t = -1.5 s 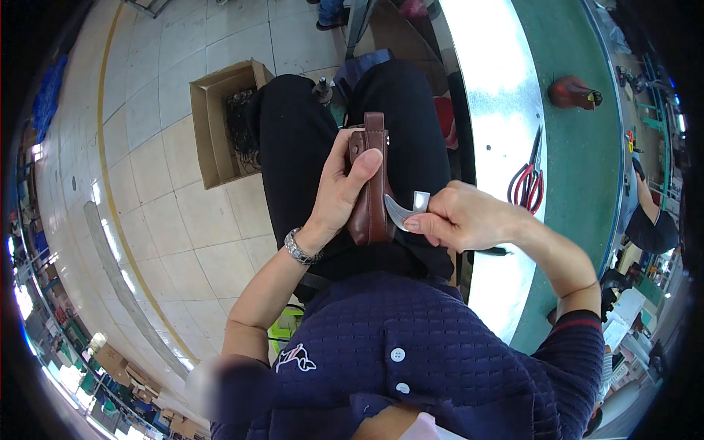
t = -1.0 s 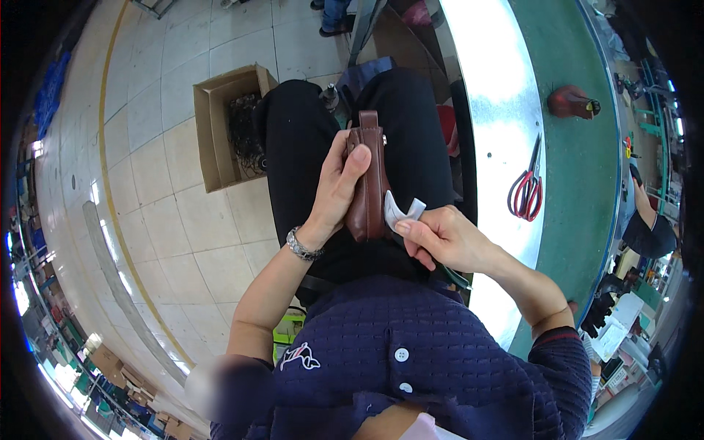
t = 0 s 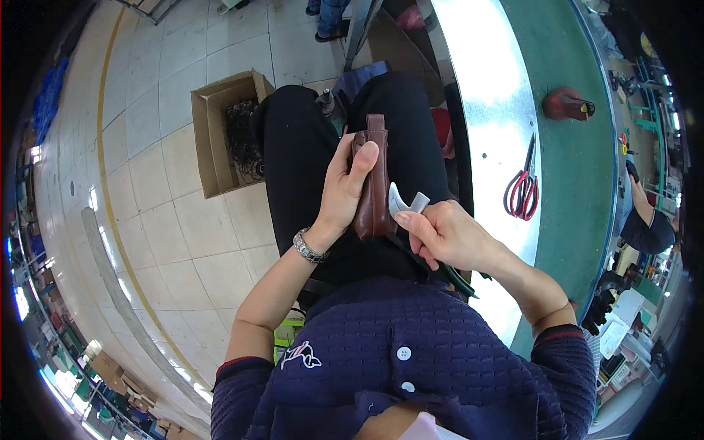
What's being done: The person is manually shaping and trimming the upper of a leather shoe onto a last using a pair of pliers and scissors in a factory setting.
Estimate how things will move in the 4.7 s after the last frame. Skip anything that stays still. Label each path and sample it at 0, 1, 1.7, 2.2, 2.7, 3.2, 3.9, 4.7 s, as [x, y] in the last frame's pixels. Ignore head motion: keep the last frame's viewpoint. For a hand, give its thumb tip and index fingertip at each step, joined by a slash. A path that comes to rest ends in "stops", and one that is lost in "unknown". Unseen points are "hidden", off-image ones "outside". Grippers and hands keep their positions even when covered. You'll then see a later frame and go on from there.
brown leather ankle boot: [374, 187] [385, 218] [573, 197] [575, 214] stops
brown leather ankle boot: [567, 106] [567, 106] [567, 106] [569, 111] [584, 151] [370, 147] [293, 147] [347, 147]
green-handled lasting pliers: [418, 223] [503, 168] [510, 176] [510, 176] [510, 176] [510, 176] [503, 176] [386, 103]
black tie band: hidden hidden hidden hidden hidden hidden [264, 152] [333, 105]
left hand: [371, 143]/[376, 144] [354, 119]/[403, 193] [391, 65]/[427, 89] [398, 95]/[417, 106] [463, 175]/[471, 84] [376, 215]/[335, 110] [269, 160]/[272, 143] [341, 107]/[327, 95]
right hand: [399, 215]/[424, 252] [494, 183]/[506, 150] [572, 209]/[561, 204] [569, 116]/[575, 117] [638, 113]/[625, 108] [407, 58]/[386, 83] [504, 191]/[519, 172] [403, 134]/[382, 85]

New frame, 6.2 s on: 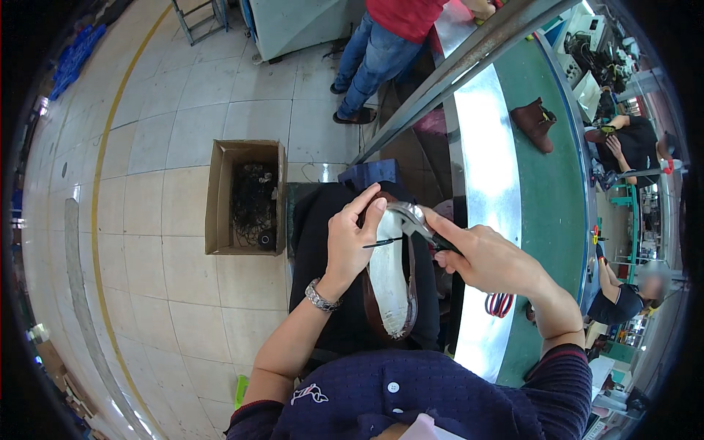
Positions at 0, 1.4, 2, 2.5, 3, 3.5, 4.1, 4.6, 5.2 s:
brown leather ankle boot: [389, 267] [372, 255] [359, 256] [369, 257] [378, 251] [383, 259] [362, 258] [412, 202] [396, 189]
green-handled lasting pliers: [427, 231] [457, 212] [483, 237] [483, 237] [483, 237] [483, 237] [483, 237] [482, 232] [490, 223]
red-handled scissors: [499, 301] [499, 301] [503, 285] [447, 313] [418, 302] [493, 293] [503, 298] stops
black tie band: [385, 242] [372, 227] [366, 229] [371, 227] [379, 226] [326, 217] [266, 206] hidden hidden
left hand: [383, 203]/[378, 191] [378, 217]/[375, 181] [378, 263]/[353, 221] [360, 273]/[352, 275] [369, 276]/[360, 264] [397, 239]/[391, 233] [254, 206]/[224, 182] [450, 210]/[447, 180] [433, 184]/[421, 165]
right hand: [445, 260]/[426, 215] [444, 227]/[457, 180] [495, 304]/[507, 300] [460, 350]/[429, 328] [413, 305]/[415, 335] [484, 303]/[486, 298] [495, 263]/[507, 255] [478, 226]/[487, 218] [477, 226]/[465, 195]

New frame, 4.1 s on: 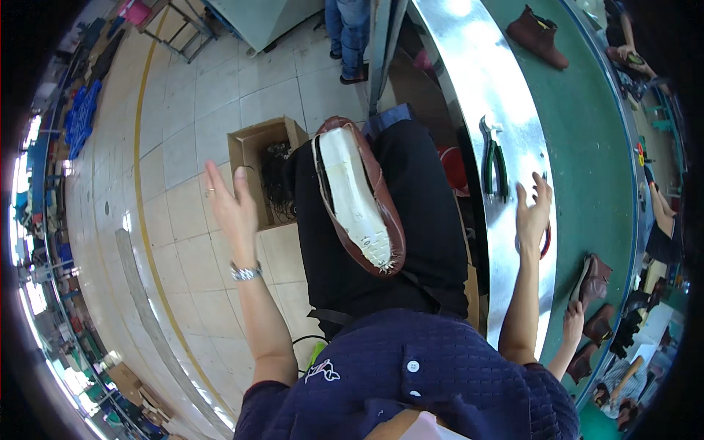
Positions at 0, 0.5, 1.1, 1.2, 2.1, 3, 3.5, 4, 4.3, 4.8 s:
brown leather ankle boot: [357, 198] [401, 131] [385, 124] [391, 122] [394, 129] [394, 129] [396, 125] stops
green-handled lasting pliers: [493, 154] [494, 149] [469, 122] [457, 118] [457, 82] [439, 101] [426, 106] [419, 108] [403, 107] [385, 121]
left hand: [238, 172]/[211, 160] [424, 123]/[418, 93] [403, 102]/[390, 89] [407, 140]/[393, 99] [415, 145]/[407, 102] [411, 140]/[403, 105] [415, 137]/[412, 120] [386, 146]/[373, 105] [387, 145]/[372, 113] [370, 158]/[351, 120]
right hand: [521, 185]/[534, 174] [492, 146]/[501, 135] [460, 132]/[439, 102] [447, 132]/[426, 109] [456, 108]/[449, 63] [454, 121]/[421, 68] [442, 119]/[416, 65] [443, 128]/[400, 78] [425, 125]/[388, 69] [406, 139]/[371, 86]

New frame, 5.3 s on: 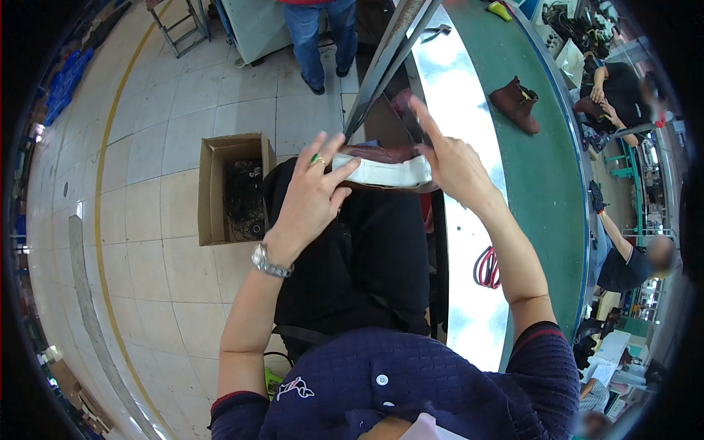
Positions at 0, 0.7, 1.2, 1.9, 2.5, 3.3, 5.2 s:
brown leather ankle boot: [381, 172] [339, 214] [346, 215] [337, 217] [336, 216] [341, 217] [346, 218]
green-handled lasting pliers: [420, 134] [352, 227] [365, 233] [350, 165] [346, 192] [334, 228] [406, 199]
left hand: [343, 191]/[357, 156] [320, 233]/[311, 224] [335, 192]/[340, 170] [335, 196]/[332, 171] [340, 218]/[336, 184] [340, 239]/[337, 209] [346, 202]/[338, 181]
right hand: [429, 150]/[423, 98] [375, 248]/[340, 210] [384, 249]/[348, 209] [361, 181]/[323, 149] [364, 203]/[320, 175] [364, 231]/[304, 204] [406, 207]/[397, 175]

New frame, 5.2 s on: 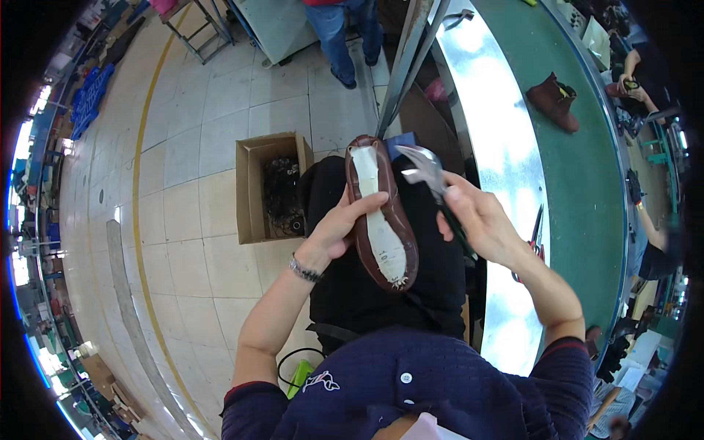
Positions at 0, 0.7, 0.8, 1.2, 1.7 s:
brown leather ankle boot: [381, 214] [397, 233] [394, 239] [397, 247] [399, 245]
green-handled lasting pliers: [440, 196] [443, 271] [442, 275] [440, 285] [435, 281]
left hand: [379, 199]/[372, 176] [395, 290]/[370, 190] [379, 289]/[372, 186] [399, 216]/[397, 212] [396, 213]/[395, 211]
right hand: [440, 205]/[430, 170] [439, 258]/[430, 265] [435, 263]/[428, 269] [427, 280]/[427, 280] [419, 284]/[437, 266]

